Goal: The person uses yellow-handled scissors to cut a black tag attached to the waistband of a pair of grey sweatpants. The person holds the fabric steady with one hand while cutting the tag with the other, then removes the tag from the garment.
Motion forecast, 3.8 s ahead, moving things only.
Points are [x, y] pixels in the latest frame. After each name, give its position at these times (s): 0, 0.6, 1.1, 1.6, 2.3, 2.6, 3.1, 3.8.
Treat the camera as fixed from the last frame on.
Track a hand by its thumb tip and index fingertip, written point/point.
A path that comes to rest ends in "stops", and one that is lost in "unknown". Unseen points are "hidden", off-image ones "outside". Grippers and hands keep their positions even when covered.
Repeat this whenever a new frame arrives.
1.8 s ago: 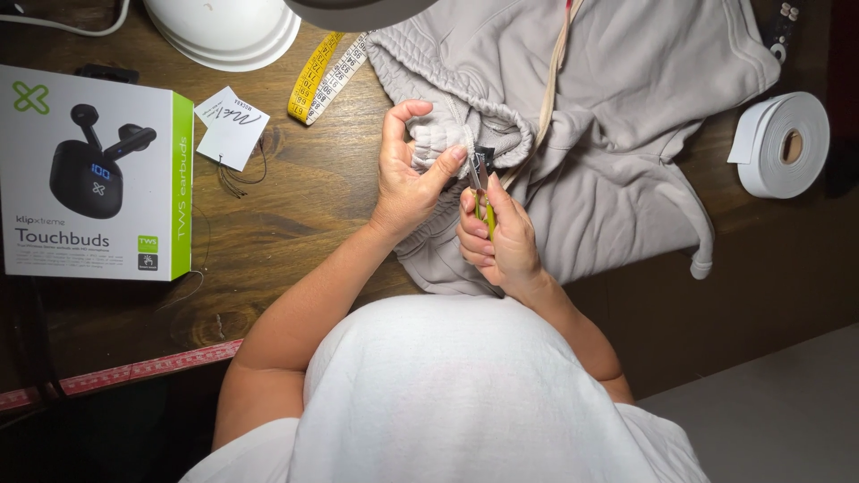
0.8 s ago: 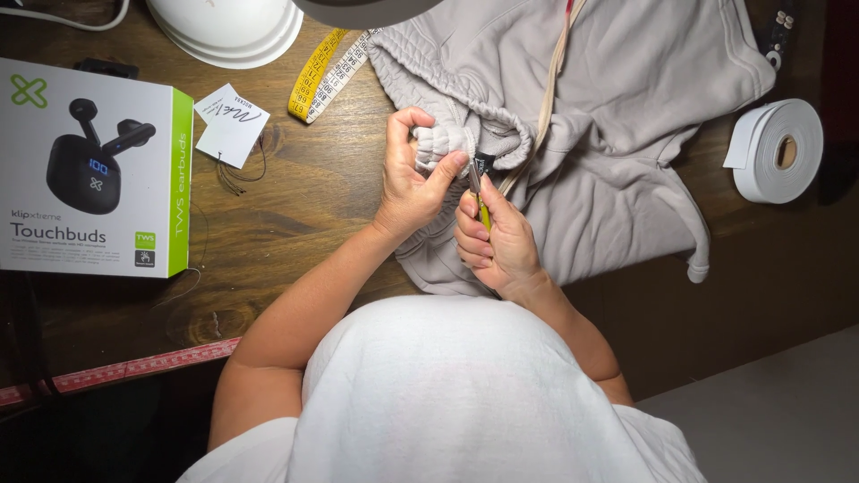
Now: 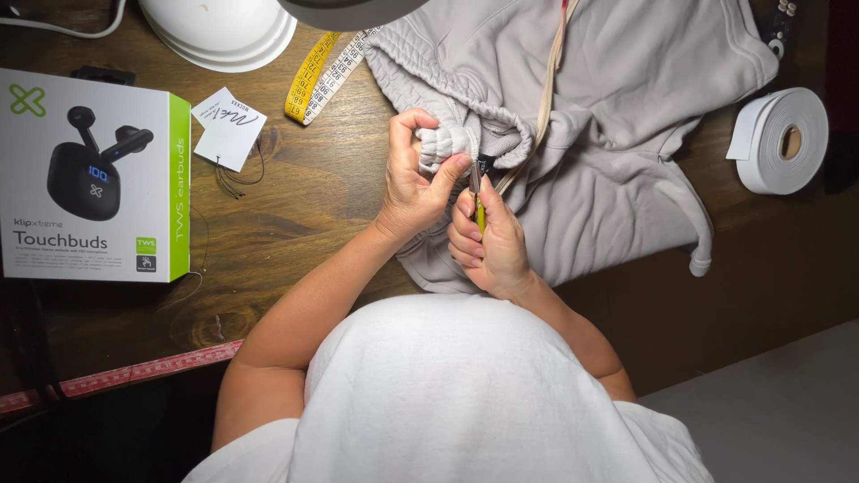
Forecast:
yellow-handled scissors: [479, 201] [483, 192] [491, 187] [494, 199] [494, 204] [495, 202] [494, 207] [501, 210]
small black tag: [486, 162] [473, 143] [486, 146] [492, 155] [494, 162] [495, 164] [500, 173] [500, 175]
left hand: [466, 155]/[433, 126] [432, 150]/[396, 139] [457, 137]/[459, 142] [463, 149]/[466, 149] [465, 156]/[468, 158] [469, 161]/[470, 162] [478, 166]/[474, 171] [475, 160]/[475, 174]
right hand: [487, 177]/[470, 210] [495, 172]/[471, 206] [508, 157]/[471, 188] [509, 175]/[476, 210] [510, 180]/[478, 214] [511, 174]/[479, 211] [501, 177]/[482, 216] [514, 185]/[485, 219]

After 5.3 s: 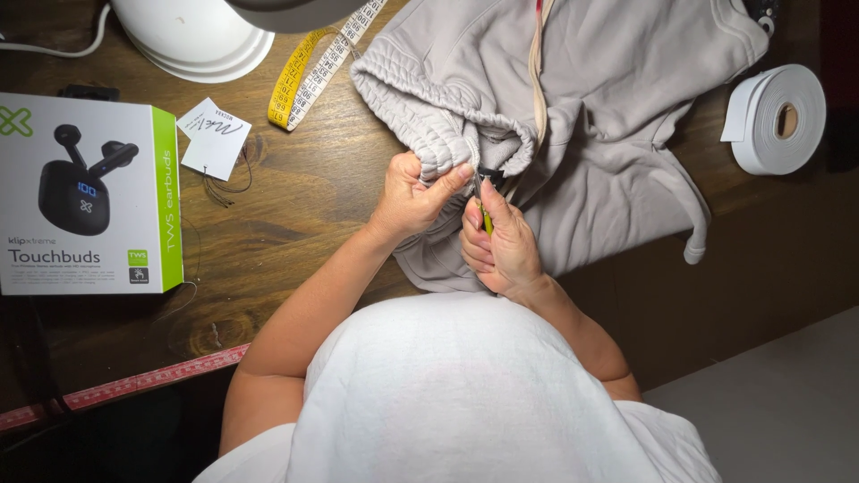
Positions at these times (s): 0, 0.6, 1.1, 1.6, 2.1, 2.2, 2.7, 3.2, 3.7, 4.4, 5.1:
left hand: [467, 171]/[462, 182] [463, 174]/[458, 186] [463, 172]/[463, 171] [453, 162]/[460, 165] [457, 162]/[463, 167] [460, 162]/[464, 167] [460, 171]/[461, 173] [466, 178]/[465, 177] [469, 182]/[469, 182] [463, 186]/[464, 181] [462, 189]/[464, 179]

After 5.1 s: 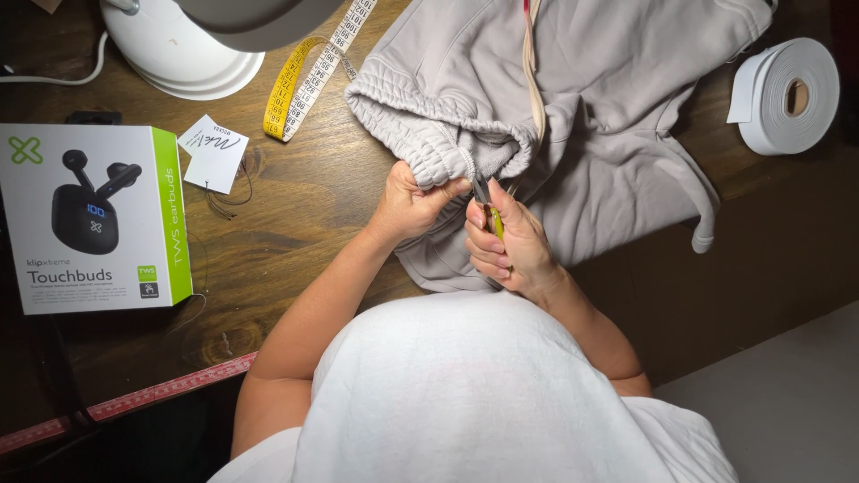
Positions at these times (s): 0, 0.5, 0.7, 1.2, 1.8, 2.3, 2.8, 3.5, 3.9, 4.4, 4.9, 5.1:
yellow-handled scissors: [490, 209] [490, 210] [492, 207] [496, 208] [499, 165] [495, 172] [491, 164] [524, 168] [511, 165] [520, 158] [504, 154] [507, 144]
grey sweatpants: [549, 122] [550, 122] [551, 124] [550, 123] [548, 120] [545, 123] [541, 127] [541, 124] [539, 124] [538, 118] [533, 111] [527, 109]
left hand: [461, 186]/[462, 175] [464, 188]/[467, 178] [464, 189]/[467, 183] [461, 194]/[463, 189] [457, 164]/[463, 150] [455, 165]/[452, 157] [450, 162]/[449, 162] [467, 157]/[467, 144] [467, 169]/[464, 147] [464, 146]/[466, 145] [478, 155]/[467, 154] [491, 158]/[478, 148]
right hand: [495, 178]/[480, 222] [491, 178]/[482, 223] [496, 176]/[483, 221] [503, 176]/[481, 221] [469, 174]/[474, 165] [473, 160]/[475, 161] [472, 154]/[471, 156] [508, 159]/[506, 177] [495, 159]/[498, 183] [507, 156]/[509, 179] [499, 152]/[508, 172] [497, 147]/[503, 177]

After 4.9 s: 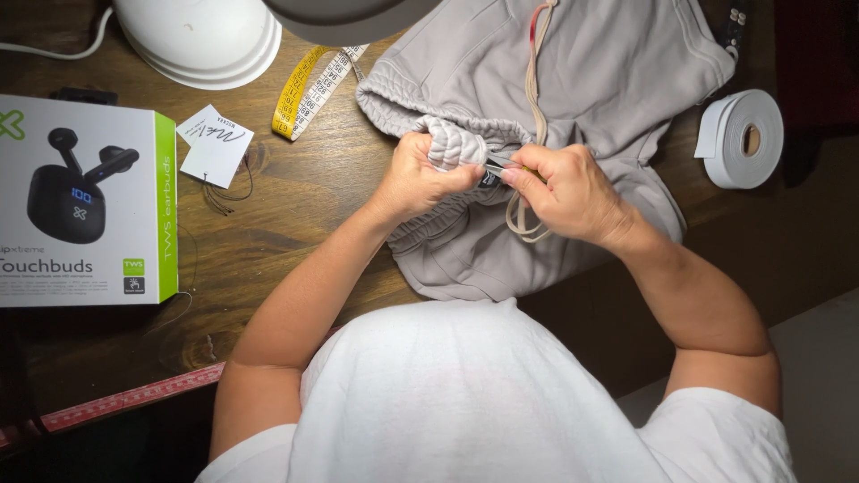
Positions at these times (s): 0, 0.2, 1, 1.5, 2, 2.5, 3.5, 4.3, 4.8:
yellow-handled scissors: [514, 169] [520, 160] [513, 164] [511, 157] [506, 156] stops
left hand: [484, 169]/[474, 167] [500, 172]/[488, 162] [491, 171]/[481, 161] [475, 153]/[467, 163] stops
right hand: [510, 167]/[516, 187] [510, 162]/[513, 191] [509, 165]/[511, 174] [516, 162]/[505, 156] [510, 162]/[505, 162] [507, 159]/[520, 167] [501, 171]/[509, 172] [509, 162]/[533, 168] [506, 165]/[530, 172]

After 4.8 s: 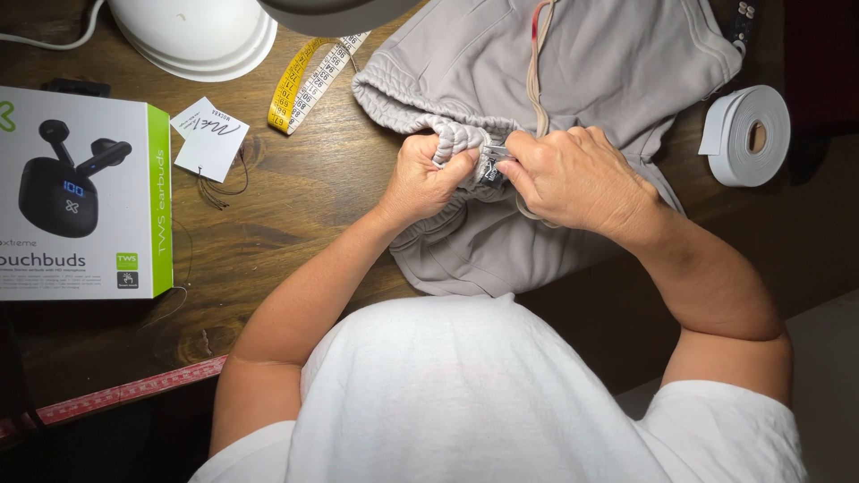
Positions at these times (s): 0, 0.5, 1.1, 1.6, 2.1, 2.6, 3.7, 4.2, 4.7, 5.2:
yellow-handled scissors: [505, 153] [508, 158] [512, 158] [510, 152] [512, 151] [508, 155] [506, 183] [503, 187] [506, 180] [500, 196]
left hand: [476, 152]/[464, 170] [475, 155]/[466, 167] [477, 161]/[467, 175] [477, 163]/[467, 178] [475, 165]/[465, 179] [472, 161]/[461, 176] [475, 155]/[467, 178] [477, 161]/[471, 169] [475, 163]/[472, 170] [488, 163]/[485, 154]
right hand: [506, 161]/[530, 168] [500, 164]/[516, 171] [508, 165]/[533, 172] [510, 158]/[541, 167] [509, 160]/[541, 169] [500, 163]/[526, 169] [491, 185]/[492, 199] [491, 178]/[488, 202] [488, 177]/[484, 198] [491, 185]/[494, 183]

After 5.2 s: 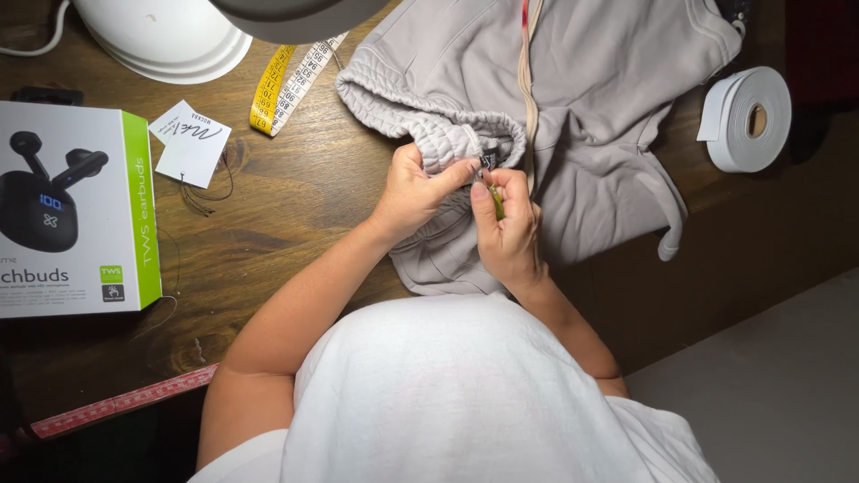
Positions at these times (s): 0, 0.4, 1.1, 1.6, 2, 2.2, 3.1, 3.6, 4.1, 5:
yellow-handled scissors: [493, 195] [518, 170] [524, 176] [513, 177] [529, 167] [516, 172] [524, 169] [534, 142] [532, 161] hidden
small black tag: [487, 162] [488, 159] [491, 158] [493, 167] [483, 166] [480, 166] [486, 155] [486, 134] [497, 136] [499, 140]
left hand: [479, 161]/[475, 152] [469, 158]/[474, 145] [465, 151]/[478, 141] [469, 152]/[475, 136] [480, 161]/[440, 175] [475, 171]/[449, 168] [470, 169]/[461, 163] [472, 148]/[469, 137] [476, 147]/[476, 137] [481, 147]/[482, 137]
right hand: [482, 184]/[486, 181] [487, 158]/[488, 152] [490, 157]/[505, 154] [483, 160]/[485, 151] [496, 156]/[496, 152] [487, 163]/[484, 158] [492, 156]/[489, 152] [493, 126]/[500, 123] [520, 142]/[528, 131] [507, 175]/[511, 166]

